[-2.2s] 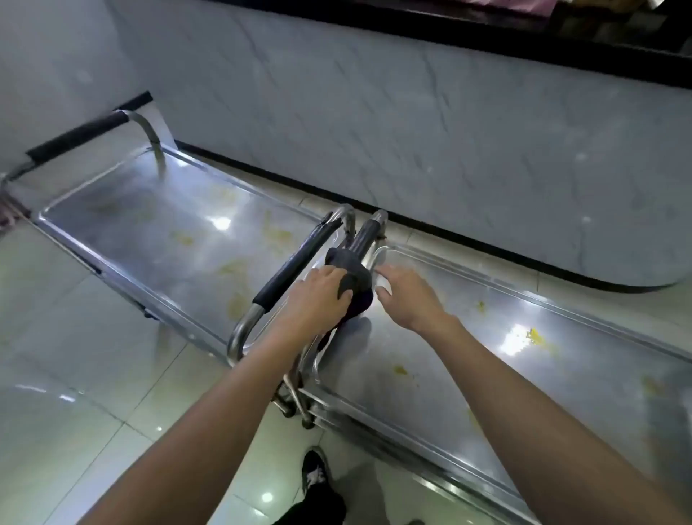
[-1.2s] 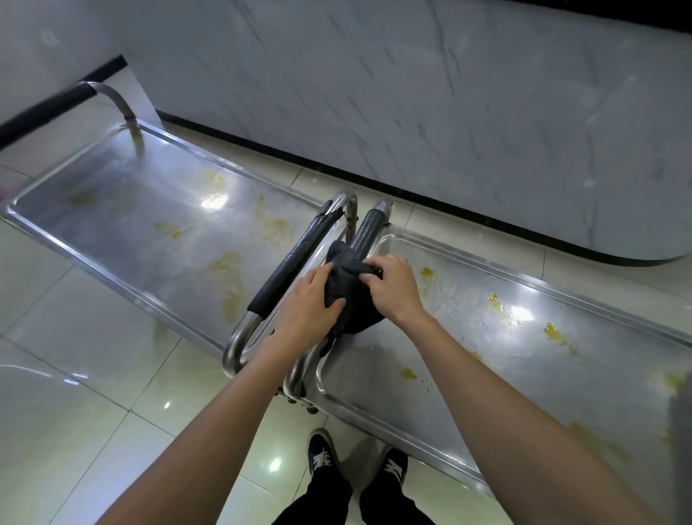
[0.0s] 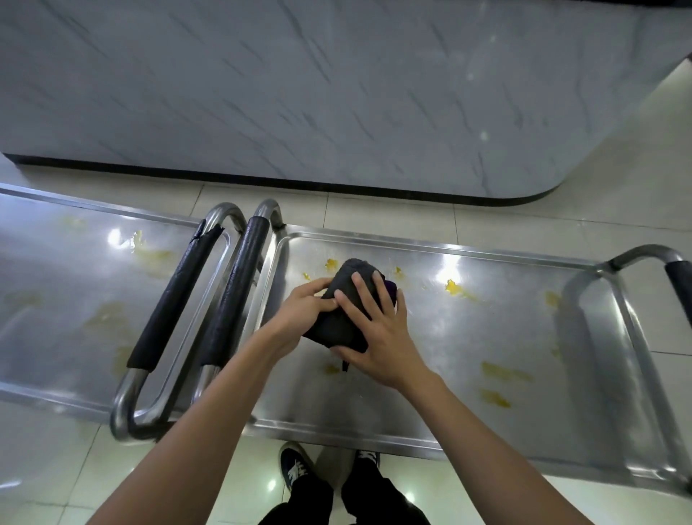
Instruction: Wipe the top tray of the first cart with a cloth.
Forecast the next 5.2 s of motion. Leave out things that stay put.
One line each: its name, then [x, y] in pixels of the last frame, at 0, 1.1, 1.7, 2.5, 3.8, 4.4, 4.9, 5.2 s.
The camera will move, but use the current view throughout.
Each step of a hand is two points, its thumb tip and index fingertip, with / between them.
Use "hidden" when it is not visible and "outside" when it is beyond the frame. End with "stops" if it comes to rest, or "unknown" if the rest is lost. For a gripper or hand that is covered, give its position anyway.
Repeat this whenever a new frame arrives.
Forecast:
dark grey and purple cloth: [350, 305] [341, 285] [329, 297] [307, 252] [448, 268] [428, 287] [343, 282] [305, 278]
left hand: [336, 298]/[345, 283] [308, 299]/[312, 298] [299, 318]/[296, 310] [305, 314]/[303, 303] [364, 308]/[356, 300] [357, 311]/[355, 293] [313, 330]/[311, 315] [310, 340]/[309, 315]
right hand: [333, 341]/[339, 290] [345, 305]/[344, 280] [329, 314]/[321, 292] [305, 263]/[303, 244] [444, 278]/[447, 262] [421, 303]/[425, 283] [339, 298]/[338, 277] [303, 292]/[298, 271]

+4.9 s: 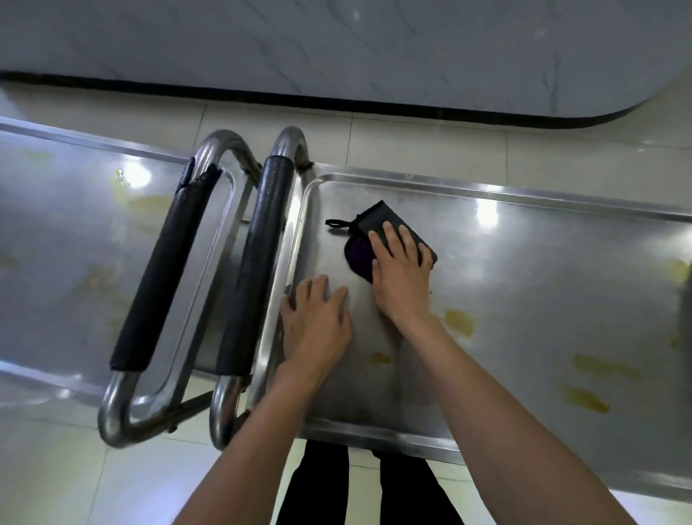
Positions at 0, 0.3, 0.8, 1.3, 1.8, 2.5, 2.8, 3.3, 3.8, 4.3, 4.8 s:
dark grey and purple cloth: [385, 242] [336, 236] [410, 259] [532, 299] [513, 303] [347, 291] [334, 287] [461, 320] [556, 346] [474, 364] [347, 353]
left hand: [346, 308]/[343, 286] [342, 319]/[341, 285] [352, 324]/[342, 291] [451, 329]/[444, 310] [390, 330]/[382, 310] [331, 363]/[324, 326] [330, 365]/[316, 322] [414, 356]/[404, 328] [450, 355]/[438, 335] [394, 376]/[390, 354] [299, 424]/[297, 412]
right hand: [379, 262]/[377, 234] [332, 254]/[324, 227] [403, 275]/[406, 249] [527, 310]/[546, 286] [500, 310]/[506, 279] [339, 306]/[336, 276] [329, 302]/[322, 273] [454, 330]/[455, 299] [545, 356]/[546, 323] [462, 379]/[466, 343] [338, 371]/[338, 336]

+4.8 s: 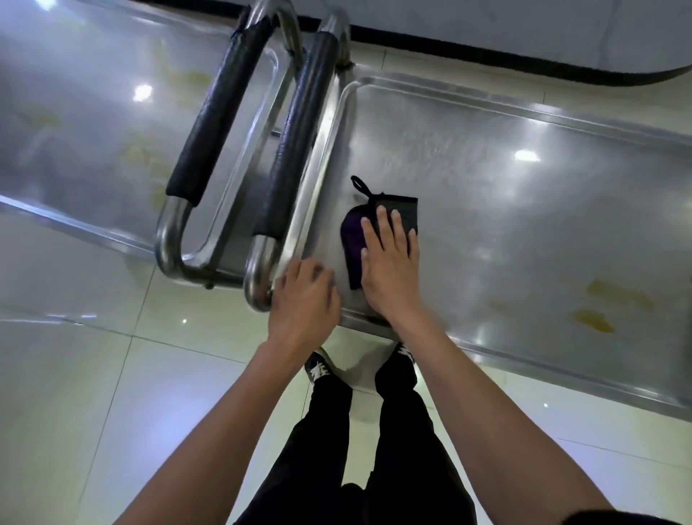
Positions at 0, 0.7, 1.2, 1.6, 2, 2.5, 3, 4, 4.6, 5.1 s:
dark grey and purple cloth: [378, 236] [403, 251] [549, 295] [576, 312] [509, 313] [412, 294] [337, 276] [492, 300] [557, 252] [581, 171]
left hand: [330, 288]/[327, 282] [332, 302]/[325, 299] [464, 300]/[448, 288] [461, 301]/[451, 290] [427, 315]/[426, 297] [332, 352]/[338, 327] [295, 347]/[299, 316] [443, 325]/[438, 314] [523, 271]/[509, 268] [536, 195]/[529, 187]
right hand: [368, 252]/[371, 220] [393, 264]/[394, 232] [540, 305]/[545, 274] [565, 324]/[566, 291] [498, 337]/[501, 297] [404, 318]/[401, 279] [339, 298]/[323, 264] [486, 317]/[485, 283] [547, 270]/[550, 237] [572, 182]/[574, 155]

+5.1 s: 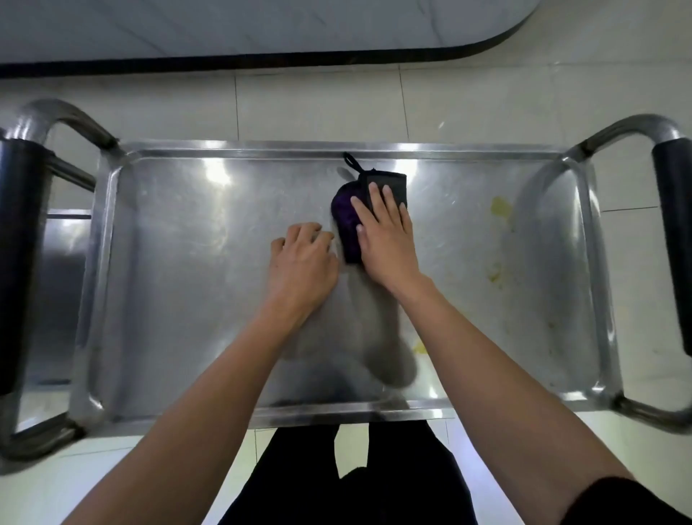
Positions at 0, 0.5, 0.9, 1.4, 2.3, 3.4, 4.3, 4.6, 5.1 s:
dark grey and purple cloth: [369, 210] [388, 178] [467, 178] [561, 187] [381, 229] [575, 278] [372, 324] [393, 338] [538, 361]
left hand: [327, 251]/[326, 240] [357, 223]/[353, 214] [420, 214]/[409, 201] [428, 225]/[413, 213] [345, 275]/[347, 252] [427, 290]/[416, 278] [337, 371]/[338, 350] [339, 375]/[336, 356] [463, 391]/[457, 372]
right hand: [363, 224]/[359, 195] [385, 189]/[377, 164] [464, 189]/[458, 164] [554, 192]/[553, 168] [376, 249]/[370, 220] [566, 289]/[566, 260] [367, 350]/[361, 315] [387, 356]/[383, 324] [532, 373]/[529, 342]

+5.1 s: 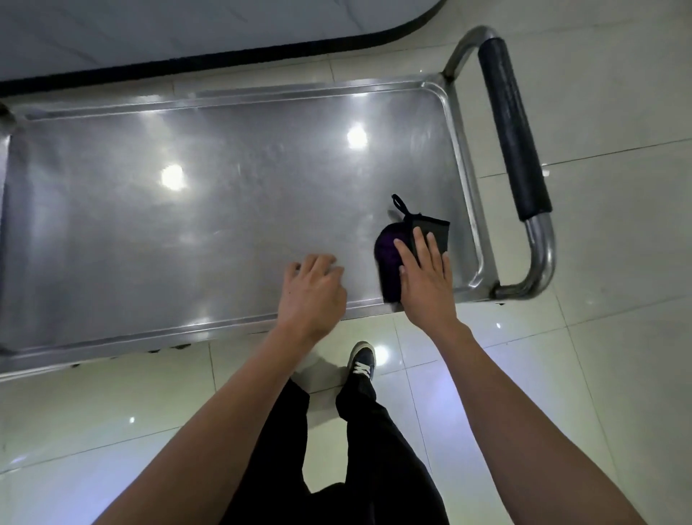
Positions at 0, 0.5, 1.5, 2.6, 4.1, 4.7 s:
dark grey and purple cloth: [411, 254] [450, 260] [300, 323] [456, 298] [419, 118] [425, 175]
left hand: [336, 283]/[337, 273] [357, 297]/[353, 293] [231, 345]/[240, 343] [387, 270]/[387, 258] [372, 230]/[371, 194] [371, 234]/[374, 186]
right hand: [406, 266]/[402, 240] [442, 274]/[441, 245] [292, 342]/[293, 311] [438, 317]/[448, 289] [404, 114]/[414, 96] [408, 178]/[413, 158]

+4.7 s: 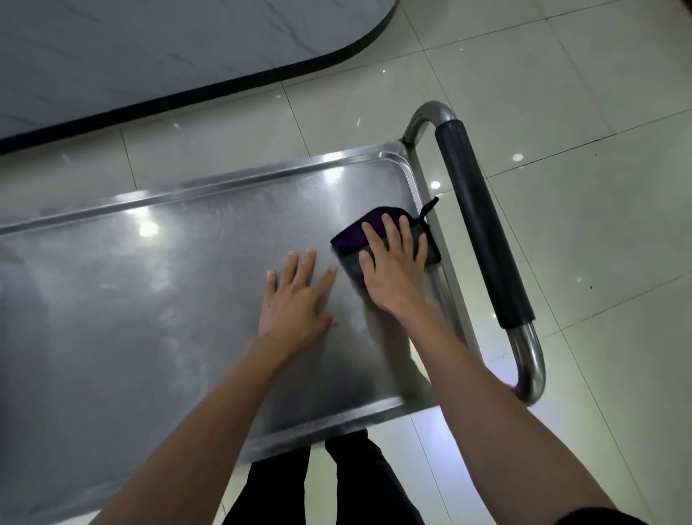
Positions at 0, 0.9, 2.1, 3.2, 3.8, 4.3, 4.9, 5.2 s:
dark grey and purple cloth: [385, 244] [375, 364] [321, 246] [305, 376] [236, 192] [238, 234] [270, 423] [252, 441]
left hand: [335, 315]/[331, 262] [301, 294]/[281, 261] [271, 303]/[262, 255] [214, 312]/[200, 282] [190, 329]/[182, 286] [199, 337]/[184, 281] [195, 352]/[172, 304] [192, 359]/[163, 311]
right hand: [366, 251]/[370, 224] [354, 375]/[362, 340] [301, 251]/[310, 226] [282, 385]/[294, 349] [213, 193]/[227, 167] [215, 241]/[224, 216] [247, 439]/[258, 399] [226, 455]/[236, 415]

